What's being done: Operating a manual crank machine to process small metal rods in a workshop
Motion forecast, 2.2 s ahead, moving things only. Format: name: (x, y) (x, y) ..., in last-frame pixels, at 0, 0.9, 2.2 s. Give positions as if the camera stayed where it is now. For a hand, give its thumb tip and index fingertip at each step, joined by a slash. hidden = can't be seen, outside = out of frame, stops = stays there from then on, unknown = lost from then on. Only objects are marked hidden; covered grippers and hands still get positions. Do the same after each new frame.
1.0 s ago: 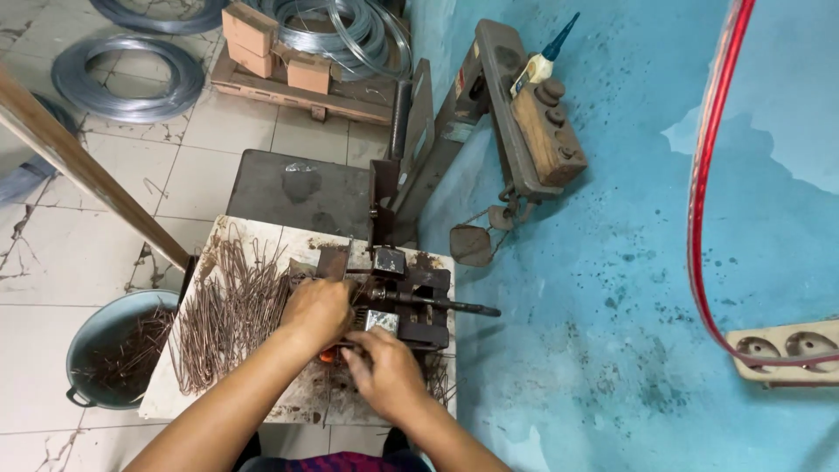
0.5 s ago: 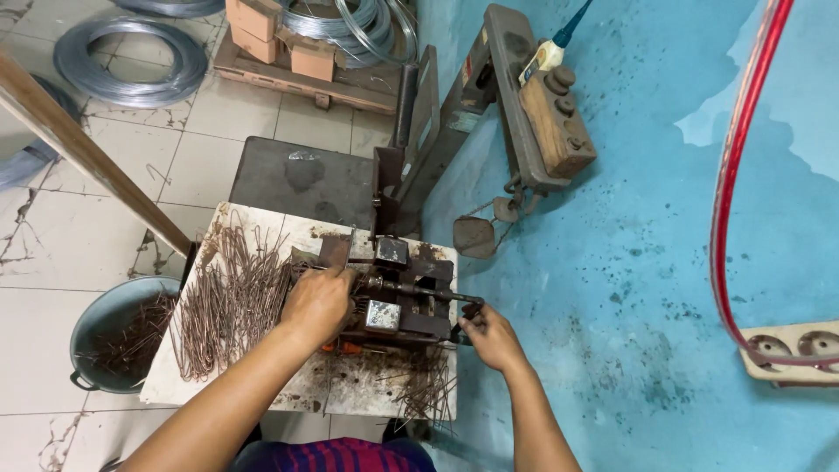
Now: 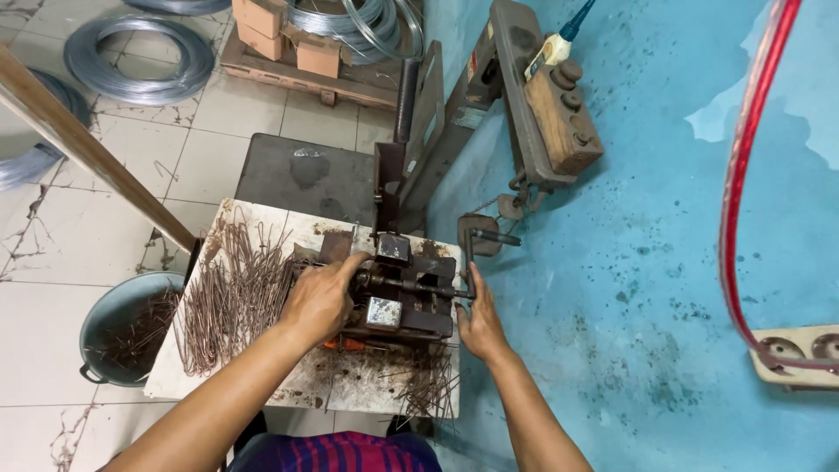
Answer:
metal crank handle: (471, 254) (461, 321) (472, 356)
black hinged clamp lever: (404, 115) (404, 125) (390, 344)
left hand: (340, 304)/(360, 263) (408, 126)/(373, 99) (422, 372)/(399, 376)
right hand: (461, 307)/(471, 263) (446, 365)/(453, 332) (486, 403)/(488, 390)

